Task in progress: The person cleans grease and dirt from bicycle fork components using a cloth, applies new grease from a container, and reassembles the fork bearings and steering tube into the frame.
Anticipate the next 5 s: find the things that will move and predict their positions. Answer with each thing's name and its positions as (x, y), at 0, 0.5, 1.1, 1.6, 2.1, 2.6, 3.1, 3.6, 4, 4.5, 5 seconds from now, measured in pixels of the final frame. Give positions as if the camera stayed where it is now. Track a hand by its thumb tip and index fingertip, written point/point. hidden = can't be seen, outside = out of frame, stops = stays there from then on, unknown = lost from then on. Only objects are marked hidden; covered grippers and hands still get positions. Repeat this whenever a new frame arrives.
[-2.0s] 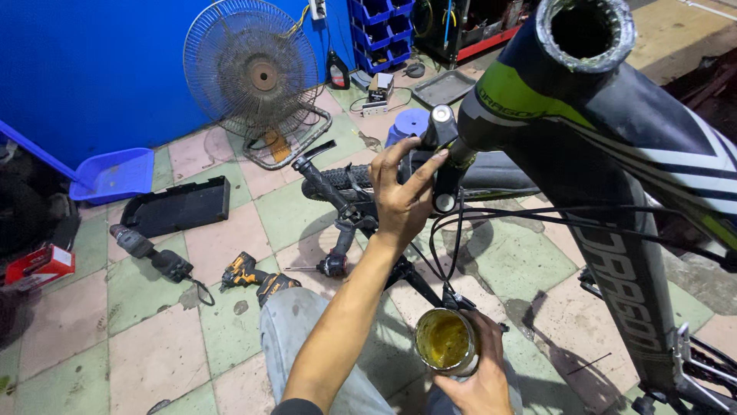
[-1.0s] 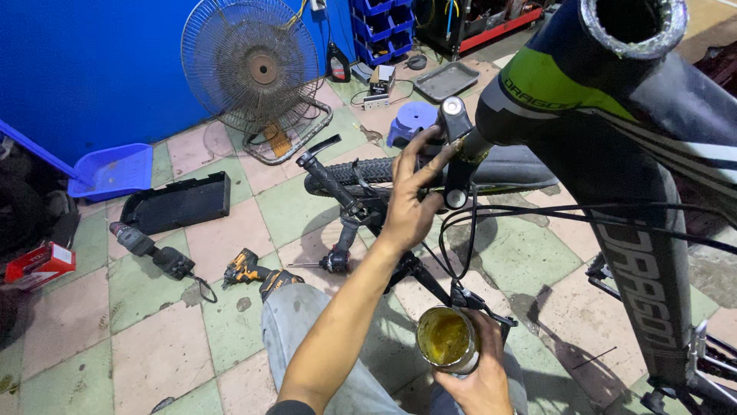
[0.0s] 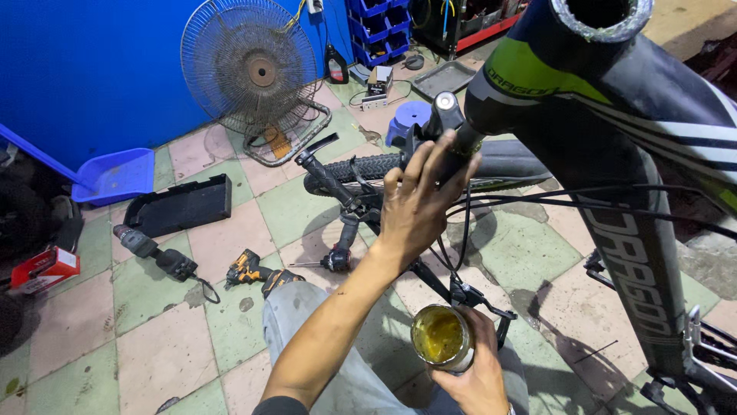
glass jar of yellow grease: (442, 338) (431, 319) (413, 335) (392, 206) (373, 95) (378, 53) (401, 38) (472, 46) (558, 54) (611, 31) (609, 26)
left hand: (430, 186)/(475, 157) (368, 326)/(394, 267) (320, 380)/(370, 337) (305, 148)/(336, 106) outside outside outside outside outside outside outside
right hand: (432, 367)/(464, 309) (410, 351)/(445, 285) (404, 376)/(425, 279) (378, 158)/(402, 83) outside outside outside outside outside outside outside

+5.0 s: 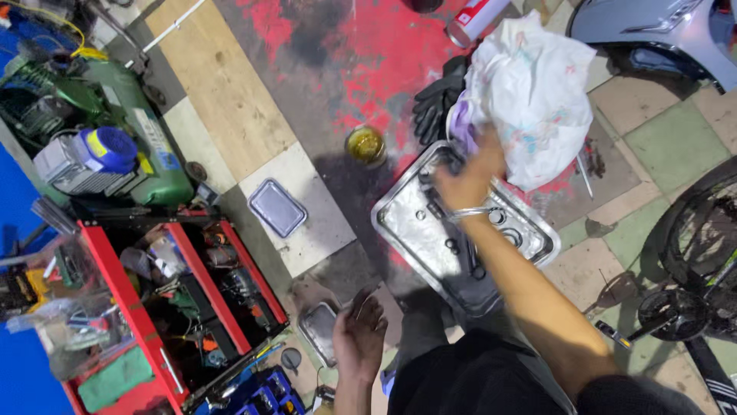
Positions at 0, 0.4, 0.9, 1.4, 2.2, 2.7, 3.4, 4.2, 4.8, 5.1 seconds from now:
white patterned cloth: (532, 98) (507, 153) (489, 124) (494, 126) (505, 129) (510, 129) (489, 137) (534, 138) stops
thin dark headset ring: hidden hidden hidden hidden hidden hidden hidden (511, 281) outside outside
left hand: (350, 313)/(367, 297) (468, 229)/(481, 201) (552, 185)/(548, 169) (588, 146)/(589, 138) (527, 109)/(508, 118) (556, 94)/(558, 96) (554, 97)/(544, 105) (521, 271)/(512, 268) outside outside
right hand: (443, 169)/(483, 135) (551, 181)/(557, 157) (542, 125)/(536, 120) (546, 107)/(537, 107) (559, 109)/(524, 124) (568, 79)/(580, 71) (545, 81)/(549, 86) (594, 215)/(590, 205) (598, 333)/(588, 320) outside

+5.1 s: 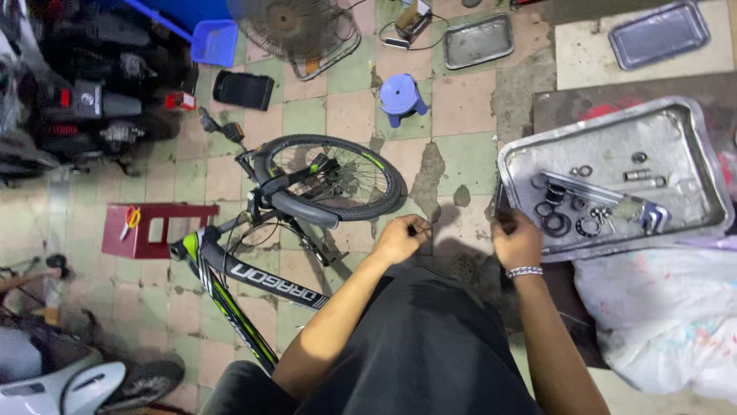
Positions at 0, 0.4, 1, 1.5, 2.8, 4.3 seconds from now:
black and green bicycle frame: (248, 290) (248, 290) (248, 290) (248, 290) (248, 290) (117, 307)
bicycle fork with front wheel: (317, 181) (317, 181) (317, 181) (317, 181) (317, 181) (280, 223)
thin dark headset ring: (417, 229) (363, 237) (294, 192) (262, 176) (291, 253) hidden
left hand: (426, 233)/(424, 225) (370, 240)/(366, 235) (300, 192)/(301, 188) (265, 171)/(268, 170) (296, 247)/(297, 249) (160, 305)/(156, 302)
right hand: (497, 220)/(503, 213) (411, 210)/(416, 203) (329, 150)/(336, 144) (269, 74)/(273, 69) (294, 170)/(297, 168) (252, 229)/(249, 234)

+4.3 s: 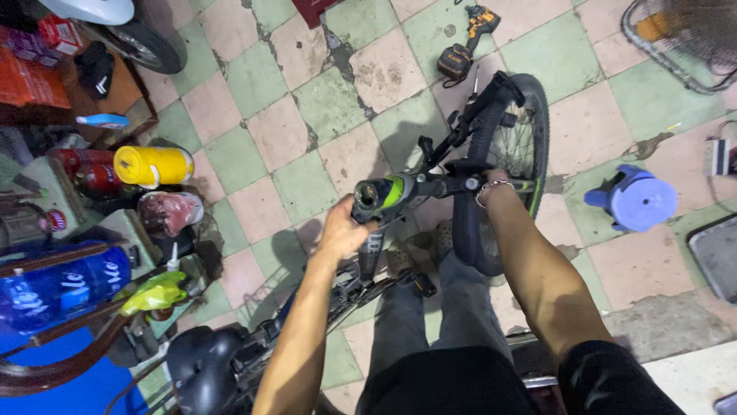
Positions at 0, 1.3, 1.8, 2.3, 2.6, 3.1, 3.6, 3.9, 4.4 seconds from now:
black and green bicycle frame: (366, 236) (407, 247) (413, 250) (418, 243) (429, 244) (424, 233) (386, 226) stops
bicycle fork with front wheel: (497, 173) (526, 203) (530, 201) (533, 195) (553, 199) (518, 158) stops
left hand: (377, 225)/(370, 199) (437, 252)/(414, 222) (446, 252)/(428, 230) (447, 253)/(428, 228) (445, 272)/(423, 225) (438, 261)/(417, 214) (531, 413)/(544, 395) outside outside
right hand: (483, 165)/(474, 164) (498, 223)/(497, 236) (498, 224)/(498, 236) (508, 223)/(499, 223) (523, 247)/(497, 237) (506, 343)/(506, 330) outside outside outside

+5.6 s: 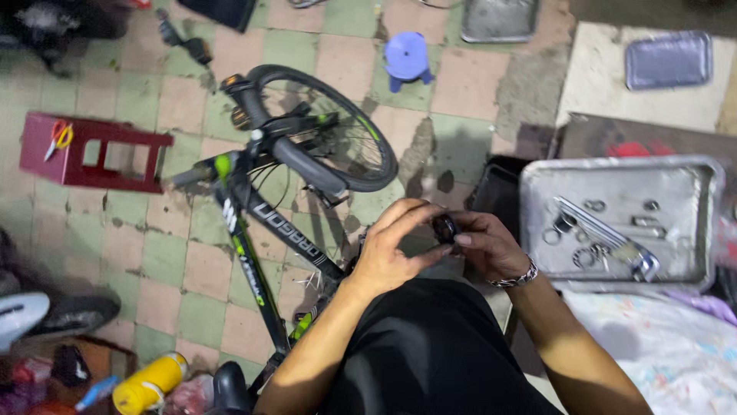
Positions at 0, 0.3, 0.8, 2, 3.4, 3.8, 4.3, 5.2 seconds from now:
black and green bicycle frame: (256, 236) (256, 236) (256, 236) (258, 221) (243, 221) (219, 221) (228, 223) (250, 215)
black headset cover ring: (444, 228) (363, 228) (295, 251) hidden hidden hidden hidden hidden
left hand: (443, 251)/(437, 207) (343, 252)/(325, 218) (165, 207)/(149, 210) (204, 173)/(187, 167) (201, 172)/(183, 161) (202, 172)/(181, 157) (202, 174)/(182, 162) (361, 186)/(362, 188)
right hand: (459, 238)/(439, 221) (361, 233)/(363, 221) (273, 254)/(281, 243) (278, 202)/(288, 179) (244, 220)/(252, 208) (247, 194)/(246, 205) (277, 166)/(253, 189) (450, 255)/(450, 251)

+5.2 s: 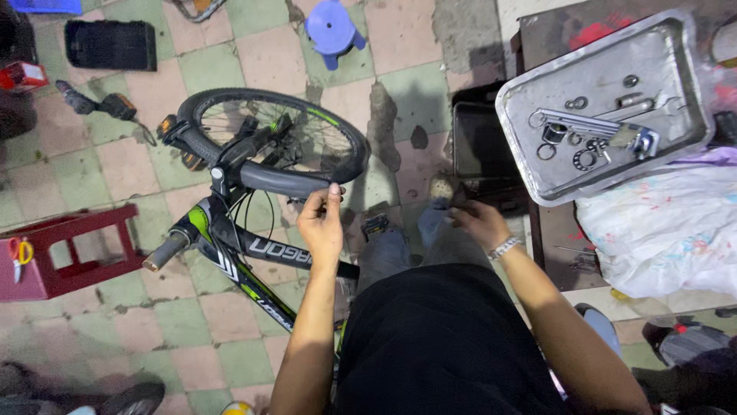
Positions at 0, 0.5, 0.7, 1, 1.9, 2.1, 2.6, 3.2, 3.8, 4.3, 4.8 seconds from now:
black cylindrical spacer: (554, 133) (554, 133) (518, 129) (586, 151) (516, 169) (504, 157) (511, 177) (518, 161) (384, 201) (359, 189) (333, 224)
thin black spacer ring: (546, 151) (546, 151) (546, 151) (546, 151) (546, 151) (499, 146) (494, 141) (483, 131) (298, 230) hidden hidden
left hand: (336, 191)/(338, 194) (412, 195)/(409, 194) (435, 184)/(430, 183) (469, 164)/(463, 158) (490, 173)/(484, 154) (475, 169)/(469, 158) (493, 151)/(489, 144) (463, 145)/(461, 131) (304, 235)/(290, 232) (278, 243)/(255, 228) (322, 252)/(299, 224)
right hand: (449, 212)/(446, 208) (520, 160)/(529, 147) (529, 141)/(541, 122) (577, 135)/(586, 136) (506, 156)/(512, 154) (500, 150)/(508, 147) (530, 158)/(521, 157) (492, 145)/(492, 135) (329, 223)/(320, 215) (313, 215)/(308, 199) (324, 202)/(307, 208)

